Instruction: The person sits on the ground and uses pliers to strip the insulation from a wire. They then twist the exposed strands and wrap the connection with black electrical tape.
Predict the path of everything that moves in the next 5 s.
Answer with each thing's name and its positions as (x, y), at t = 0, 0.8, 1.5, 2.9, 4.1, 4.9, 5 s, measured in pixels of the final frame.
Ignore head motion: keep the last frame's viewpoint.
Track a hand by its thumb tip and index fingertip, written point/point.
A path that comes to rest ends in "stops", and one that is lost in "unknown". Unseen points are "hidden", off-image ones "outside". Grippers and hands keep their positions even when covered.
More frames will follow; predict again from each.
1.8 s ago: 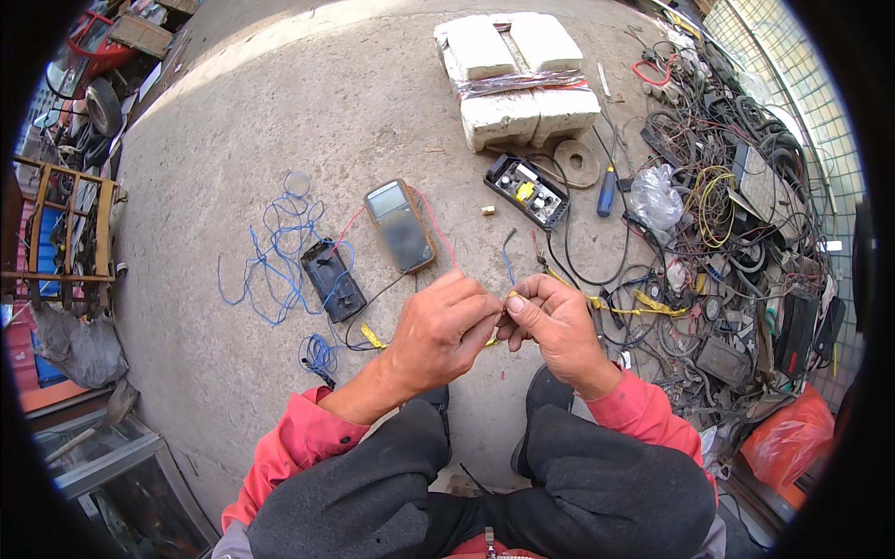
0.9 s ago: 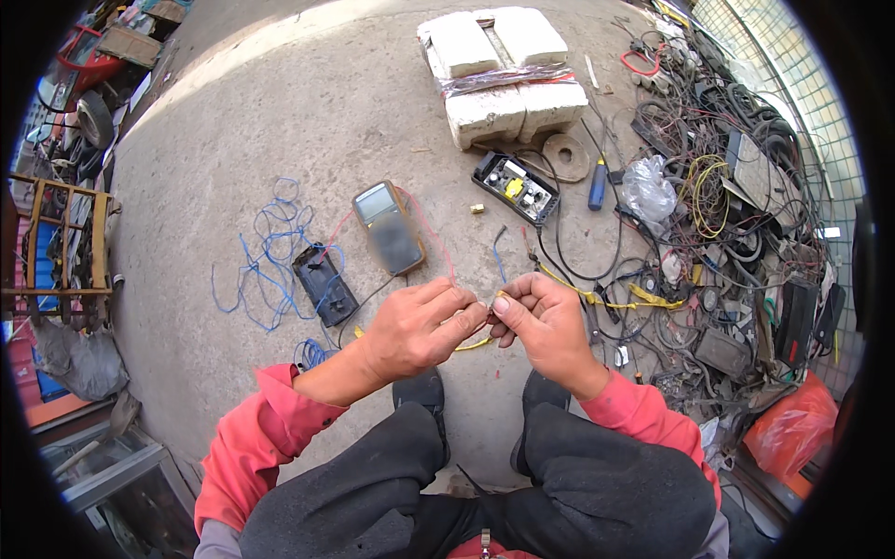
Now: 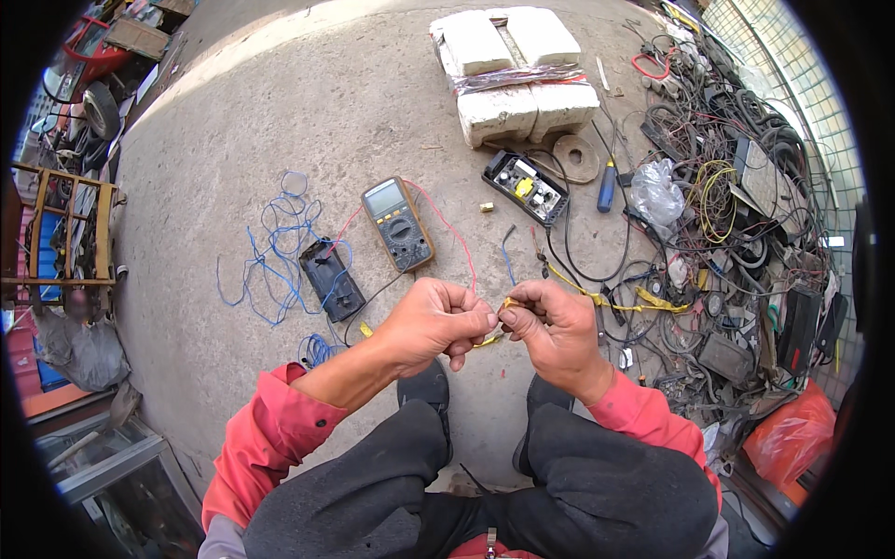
left hand: (498, 316)/(485, 328) (485, 317)/(488, 303) (497, 314)/(489, 327) (500, 319)/(491, 329) (487, 306)/(483, 323) stops

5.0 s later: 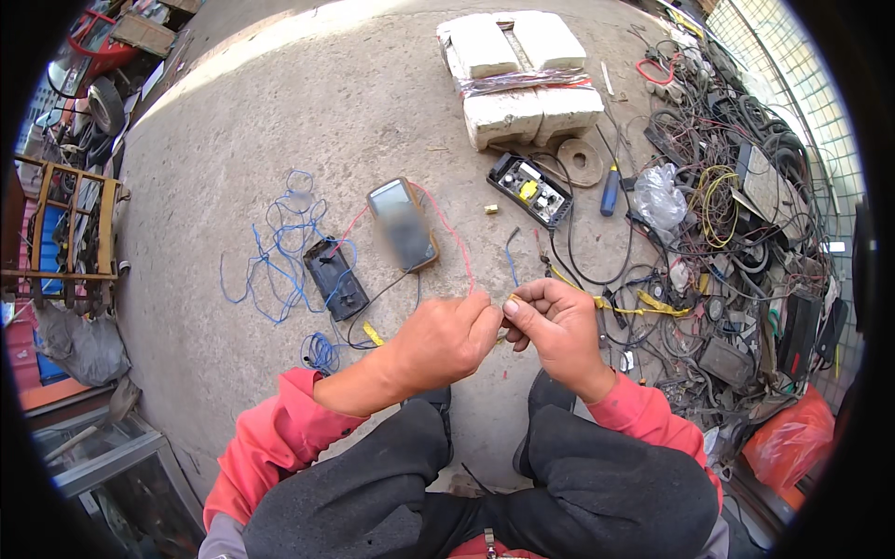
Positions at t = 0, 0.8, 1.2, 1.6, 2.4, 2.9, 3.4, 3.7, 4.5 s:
left hand: (489, 324)/(485, 323) (493, 309)/(492, 326) (502, 319)/(494, 328) (492, 316)/(489, 317) (493, 312)/(492, 304) (488, 319)/(489, 314) (489, 298)/(499, 312) (494, 302)/(500, 325) (496, 305)/(498, 316)

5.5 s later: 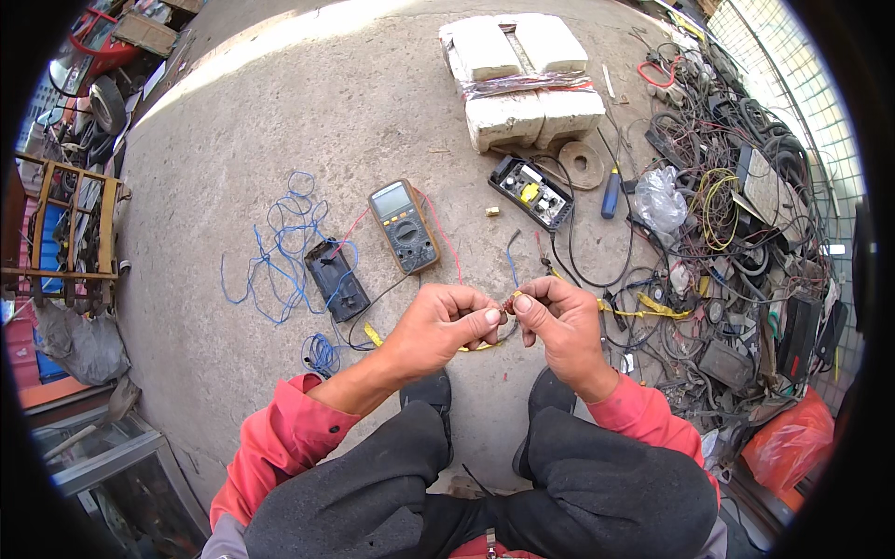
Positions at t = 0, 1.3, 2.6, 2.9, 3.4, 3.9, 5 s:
red wire with plug: (453, 254) (447, 298) (483, 308) (483, 308) (483, 308) (483, 308) hidden
left hand: (499, 314)/(502, 323) (487, 339)/(490, 330) (435, 390)/(424, 403) (432, 427)/(434, 431) (412, 446)/(419, 444) (294, 323)/(304, 335) unknown
right hand: (518, 299)/(514, 299) (543, 311)/(537, 315) (574, 346)/(570, 351) (552, 370)/(559, 384) (560, 366)/(577, 372) (593, 216)/(595, 228) unknown

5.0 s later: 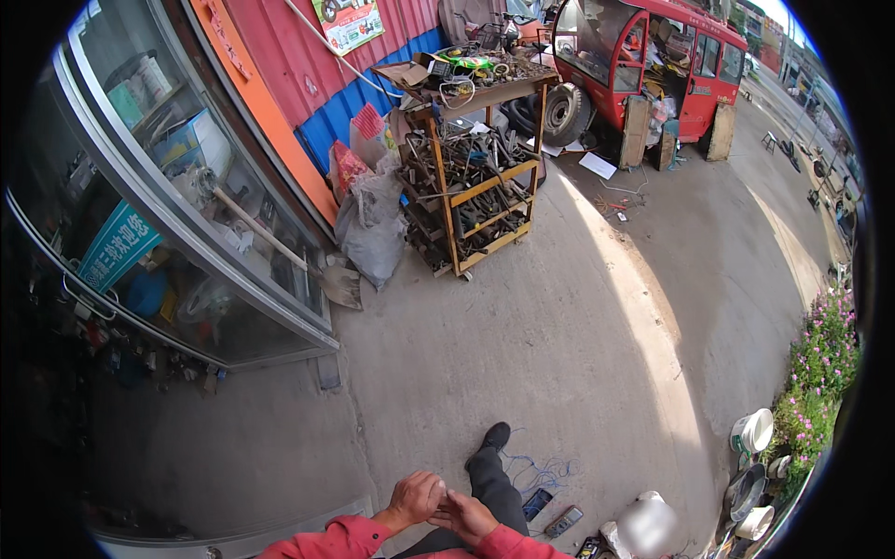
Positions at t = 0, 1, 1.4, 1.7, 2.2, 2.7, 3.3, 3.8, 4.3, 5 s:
black electrical tape roll: hidden hidden hidden hidden hidden (456, 175) (488, 281) (513, 464) outside outside
left hand: (441, 484)/(438, 484) (455, 181)/(444, 181) (451, 188)/(449, 187) (448, 188)/(448, 188) (463, 186)/(452, 178) (455, 177)/(450, 171) (487, 288)/(487, 276) (501, 470)/(510, 459) outside outside
right hand: (452, 495)/(436, 502) (516, 486)/(503, 494) (524, 447)/(518, 448) (512, 452)/(502, 454) (473, 480)/(464, 482) (447, 475)/(442, 478) (410, 479)/(398, 483) (377, 510)/(372, 511) (390, 557)/(383, 553) outside

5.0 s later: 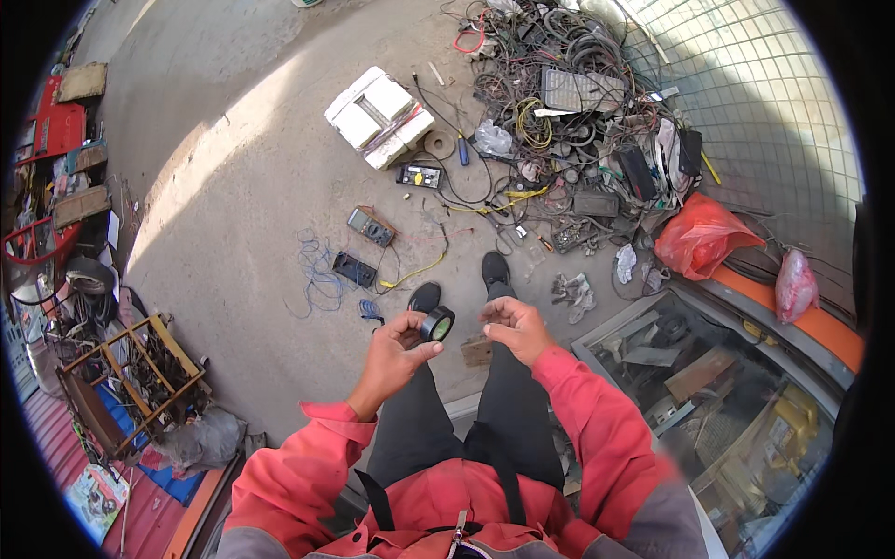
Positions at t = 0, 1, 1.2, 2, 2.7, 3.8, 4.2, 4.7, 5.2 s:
black electrical tape roll: (438, 326) (448, 240) (454, 250) (461, 263) (457, 243) (479, 256) (476, 254) (473, 256) (482, 256)
left hand: (440, 347)/(433, 327) (445, 250)/(444, 241) (452, 256)/(454, 246) (441, 257)/(439, 254) (460, 255)/(456, 242) (469, 263)/(459, 260) (463, 259)/(459, 257) stops
right hand: (487, 329)/(483, 311) (440, 240)/(445, 231) (466, 212)/(464, 210) (467, 270)/(463, 258) (485, 229)/(480, 222) (485, 259)/(479, 254) stops

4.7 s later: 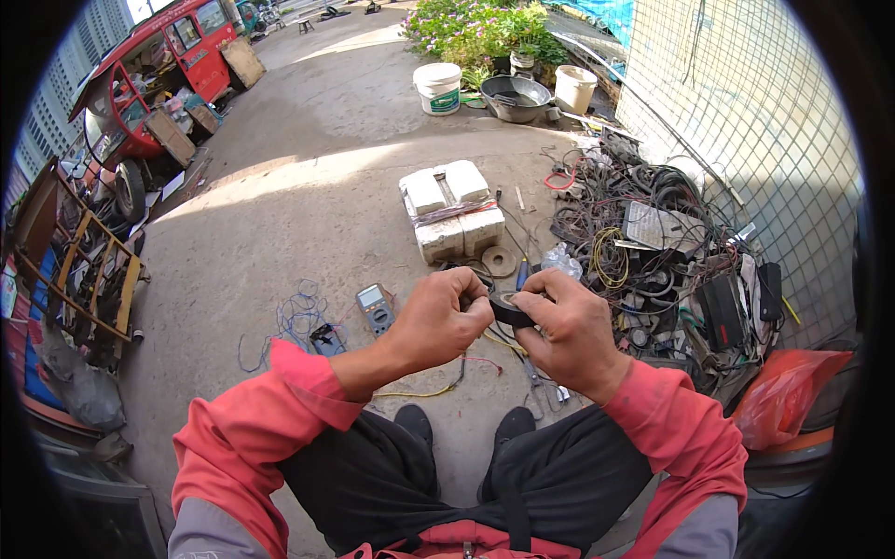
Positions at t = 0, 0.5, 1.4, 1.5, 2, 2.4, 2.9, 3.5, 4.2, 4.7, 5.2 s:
red wire with plug: (471, 358) (471, 358) (471, 358) (471, 358) (471, 358) (471, 358) (471, 358) (443, 359) (501, 252) (519, 242) (527, 271)
black electrical tape roll: (513, 307) (529, 305) (516, 324) (516, 324) (557, 341) (543, 340) (582, 322) (570, 296) (585, 299) (562, 304) (554, 305)
left hand: (485, 303)/(478, 309) (485, 293)/(484, 305) (507, 316)/(496, 332) (506, 315)/(495, 330) (500, 323)/(488, 337) (513, 326)/(499, 337) (518, 298)/(510, 315) (484, 370)/(479, 367) (494, 257)/(495, 266) (509, 247)/(520, 261) (518, 267)/(525, 288)
right hand: (523, 327)/(521, 306) (529, 324)/(532, 302) (513, 327)/(499, 310) (513, 326)/(498, 310) (555, 335)/(525, 338) (547, 340)/(533, 344) (566, 299)/(558, 310) (575, 293)/(566, 301) (579, 276)/(571, 281) (557, 285)/(546, 289) (552, 282)/(538, 277)

